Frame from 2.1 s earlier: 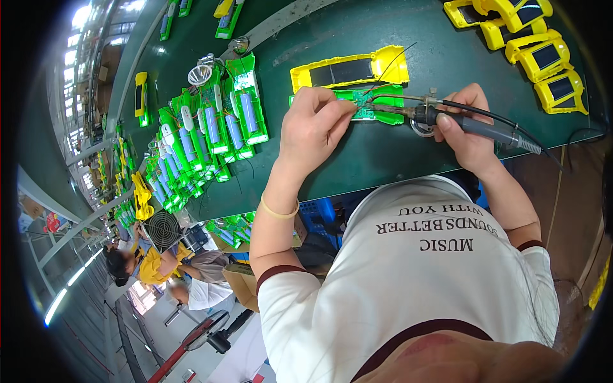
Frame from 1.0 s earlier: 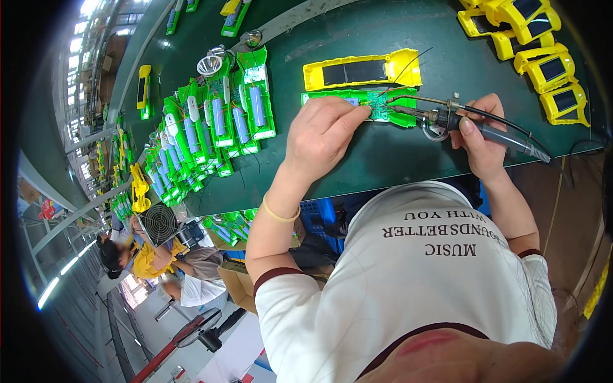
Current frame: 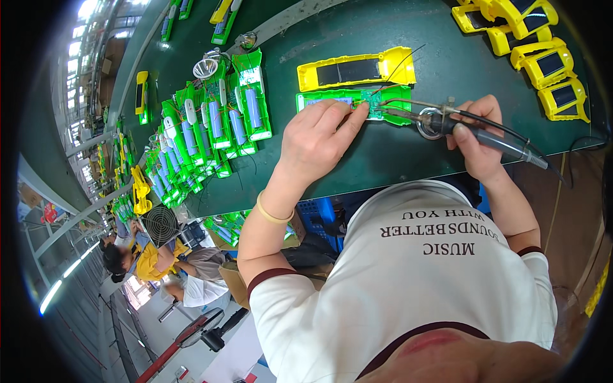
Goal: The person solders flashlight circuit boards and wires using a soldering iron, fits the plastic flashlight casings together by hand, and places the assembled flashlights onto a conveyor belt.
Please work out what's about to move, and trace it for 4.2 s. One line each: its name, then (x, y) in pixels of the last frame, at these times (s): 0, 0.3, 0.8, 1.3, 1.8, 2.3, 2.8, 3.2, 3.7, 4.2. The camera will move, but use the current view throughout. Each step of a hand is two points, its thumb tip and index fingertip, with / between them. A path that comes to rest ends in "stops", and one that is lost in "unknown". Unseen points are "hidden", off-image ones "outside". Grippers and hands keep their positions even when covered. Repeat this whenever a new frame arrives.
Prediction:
soldering iron with solder feed tube: (466, 130) (466, 130) (466, 129) (501, 101) (498, 92) (502, 81) (496, 81) (481, 112) (469, 124) (477, 110)
green flashlight casing with battery and circuit board: (355, 102) (355, 103) (355, 103) (360, 98) (360, 98) (360, 98) (353, 106) (349, 120) (352, 127) (352, 127)
yellow flashlight casing with solar panel: (355, 71) (355, 71) (355, 71) (355, 71) (355, 71) (355, 71) (373, 80) (368, 90) stops
left hand: (346, 121)/(366, 108) (347, 121)/(363, 108) (347, 123)/(361, 110) (371, 100)/(365, 84) (390, 114)/(389, 106) (389, 80)/(384, 81) (399, 103)/(398, 98) (378, 103)/(378, 96) (371, 105)/(374, 102) (373, 104)/(375, 99)
right hand: (453, 128)/(468, 119) (453, 129)/(467, 118) (454, 127)/(465, 117) (510, 100)/(504, 93) (508, 90)/(498, 88) (511, 81)/(505, 83) (496, 77)/(479, 63) (482, 103)/(486, 100) (453, 122)/(470, 114) (469, 113)/(479, 97)

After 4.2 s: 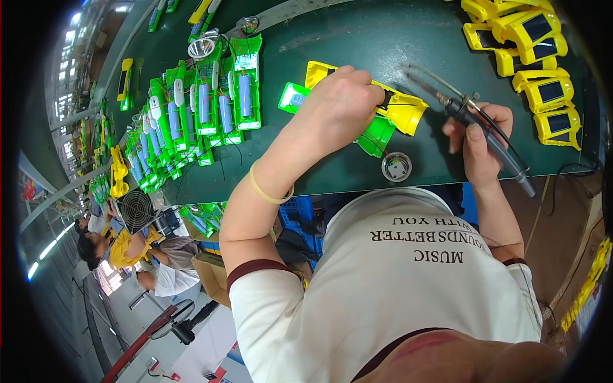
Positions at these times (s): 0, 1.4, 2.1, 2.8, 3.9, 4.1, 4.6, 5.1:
soldering iron with solder feed tube: (475, 126) (432, 129) (427, 127) (511, 147) (535, 144) (523, 150) (517, 148) (528, 132)
green flashlight casing with battery and circuit board: (340, 119) (340, 119) (340, 119) (340, 119) (354, 146) (359, 77) outside outside
yellow flashlight casing with solar panel: (369, 94) (359, 99) (369, 100) (373, 107) (383, 130) (374, 46) outside outside
left hand: (370, 107)/(373, 103) (332, 101)/(334, 96) (333, 101)/(332, 95) (323, 103)/(323, 99) (342, 160)/(349, 136) (345, 87)/(337, 62) outside outside
right hand: (468, 128)/(478, 114) (418, 123)/(436, 116) (404, 124)/(423, 117) (505, 151)/(516, 137) (548, 184)/(546, 141) (536, 181)/(532, 139) (532, 178)/(523, 141) (540, 166)/(536, 133)

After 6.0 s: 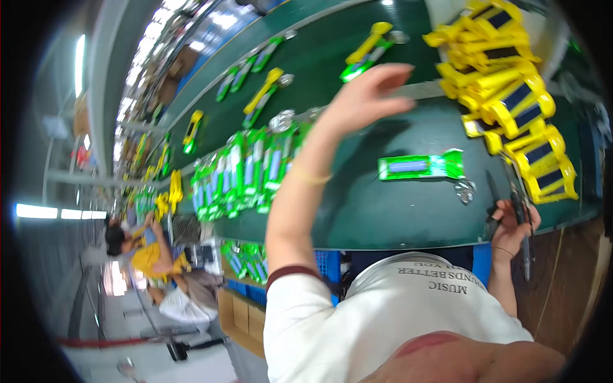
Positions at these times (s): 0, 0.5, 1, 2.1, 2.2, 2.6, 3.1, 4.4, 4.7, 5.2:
soldering iron with solder feed tube: (519, 206) (530, 199) (540, 205) (522, 198) (522, 201) (532, 199) (535, 200) (517, 204) (492, 205) (475, 207)
green flashlight casing with battery and circuit board: (420, 167) (420, 167) (420, 167) (420, 167) (420, 167) (420, 167) (413, 174) (404, 186) stops
yellow flashlight casing with solar panel: hidden hidden hidden (400, 126) (400, 126) (405, 130) (415, 145) (399, 162) (399, 155) (399, 155)
yellow flashlight casing with solar panel: hidden hidden hidden (379, 91) (384, 94) (387, 135) stops
left hand: (410, 109)/(407, 72) (500, 52)/(476, 7) (492, 45)/(481, 16) (358, 102)/(357, 100) (362, 105)/(360, 99) (375, 181)/(379, 144) (395, 185)/(394, 155) (374, 200)/(377, 171) (399, 186)/(396, 167) (396, 189)/(397, 184)
right hand: (530, 230)/(526, 205) (541, 225)/(535, 197) (546, 227)/(538, 201) (535, 218)/(529, 192) (534, 220)/(529, 195) (539, 213)/(529, 191) (544, 212)/(529, 188) (524, 220)/(525, 199) (492, 203)/(493, 193) (461, 199)/(473, 196)

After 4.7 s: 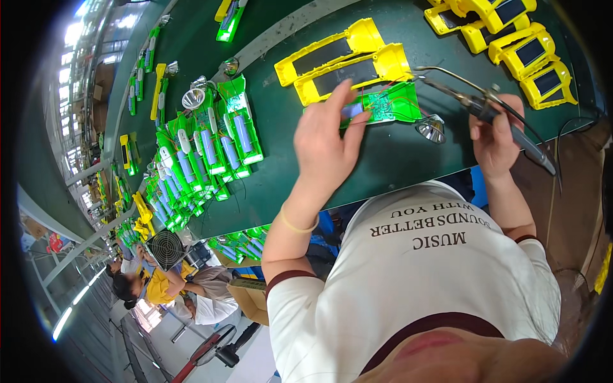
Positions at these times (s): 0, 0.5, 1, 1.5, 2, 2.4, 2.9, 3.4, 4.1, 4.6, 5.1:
soldering iron with solder feed tube: (496, 120) (473, 123) (465, 122) (480, 113) (483, 103) (470, 121) (466, 131) (481, 117) (511, 78) (510, 72) (486, 100)
green flashlight casing with battery and circuit board: (374, 107) (367, 107) (367, 108) (365, 108) (365, 108) (358, 110) (360, 109) (360, 110) (352, 107) (352, 107) (353, 124)
yellow flashlight casing with solar panel: (351, 76) (351, 76) (351, 76) (351, 76) (351, 76) (351, 76) (351, 76) (351, 76) (351, 76) (351, 76) (360, 93)
left hand: (363, 115)/(352, 92) (361, 119)/(360, 112) (359, 120)/(358, 113) (365, 118)/(364, 115) (363, 146)/(356, 137) (356, 126)/(364, 115) (358, 128)/(368, 118) (354, 130)/(372, 119) (423, 81)/(421, 75) (385, 86)/(382, 87) (378, 106)/(376, 98)
right hand: (497, 117)/(492, 103) (453, 115)/(466, 108) (443, 114)/(456, 109) (470, 109)/(474, 108) (486, 102)/(483, 96) (467, 116)/(475, 110) (454, 128)/(466, 119) (484, 109)/(482, 101) (518, 79)/(501, 74) (516, 75)/(500, 67) (498, 97)/(494, 94)

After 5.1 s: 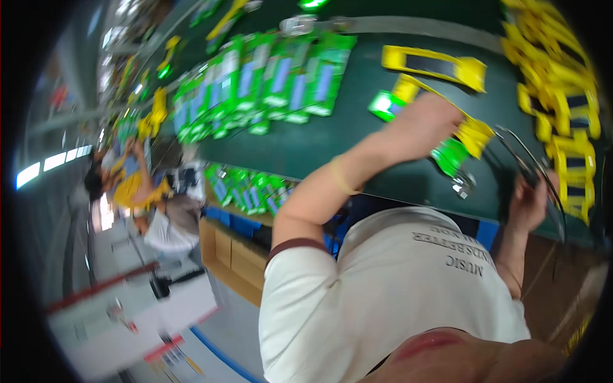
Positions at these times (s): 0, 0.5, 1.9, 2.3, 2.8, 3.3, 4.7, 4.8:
soldering iron with solder feed tube: (532, 177) (518, 183) (524, 153) (488, 146) (475, 141) (477, 139) (517, 138) (527, 117)
yellow flashlight casing with solar panel: (445, 113) (446, 120) (462, 123) (435, 113) (428, 112) (431, 113) (442, 124) (442, 123)
left hand: (455, 131)/(456, 125) (447, 130)/(451, 126) (440, 117)/(441, 103) (406, 104)/(408, 100) (403, 106)/(407, 103) stops
right hand: (541, 180)/(539, 177) (512, 174)/(521, 175) (525, 145)/(524, 141) (476, 136)/(487, 138) (460, 134)/(472, 134) (461, 132)/(473, 131) (511, 127)/(516, 128) (530, 107)/(526, 99)

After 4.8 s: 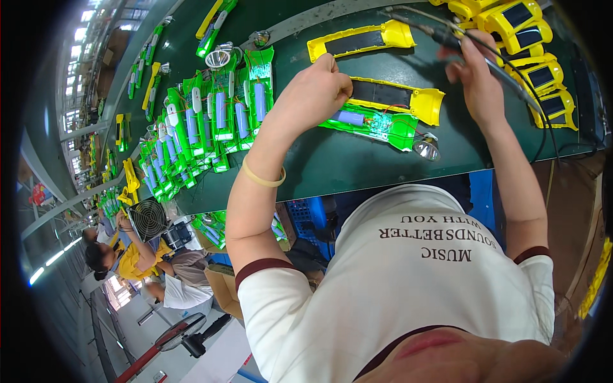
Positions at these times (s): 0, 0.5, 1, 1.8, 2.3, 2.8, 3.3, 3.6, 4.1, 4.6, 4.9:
soldering iron with solder feed tube: (469, 53) (491, 72) (490, 92) (488, 82) (495, 82) (488, 91) (483, 82) (495, 79) (494, 96) (462, 123) (458, 130)
green flashlight casing with battery and circuit board: (365, 123) (365, 123) (365, 123) (365, 123) (376, 115) outside outside stops
yellow flashlight casing with solar panel: (383, 96) (387, 96) (388, 97) (385, 104) (365, 102) outside outside stops
yellow flashlight casing with solar panel: (360, 41) (408, 53) (415, 59) (413, 60) (413, 57) (414, 55) (408, 54) (413, 65) (360, 78) stops
green flashlight casing with battery and circuit board: hidden hidden hidden outside outside outside outside (394, 99) (368, 109) stops
left hand: (343, 96)/(345, 92) (344, 97)/(344, 93) (344, 98)/(344, 94) (358, 87)/(358, 75) (347, 127)/(348, 100) outside outside (375, 111)/(383, 73) (353, 122)/(352, 103) (365, 121)/(361, 114) (366, 121)/(362, 114)
right hand: (467, 42)/(461, 35) (497, 68)/(480, 56) (498, 87)/(486, 75) (501, 86)/(490, 71) (506, 84)/(494, 70) (497, 98)/(487, 83) (493, 91)/(485, 76) (497, 82)/(486, 69) (501, 95)/(493, 85) (452, 117)/(461, 114) (443, 125)/(457, 120)

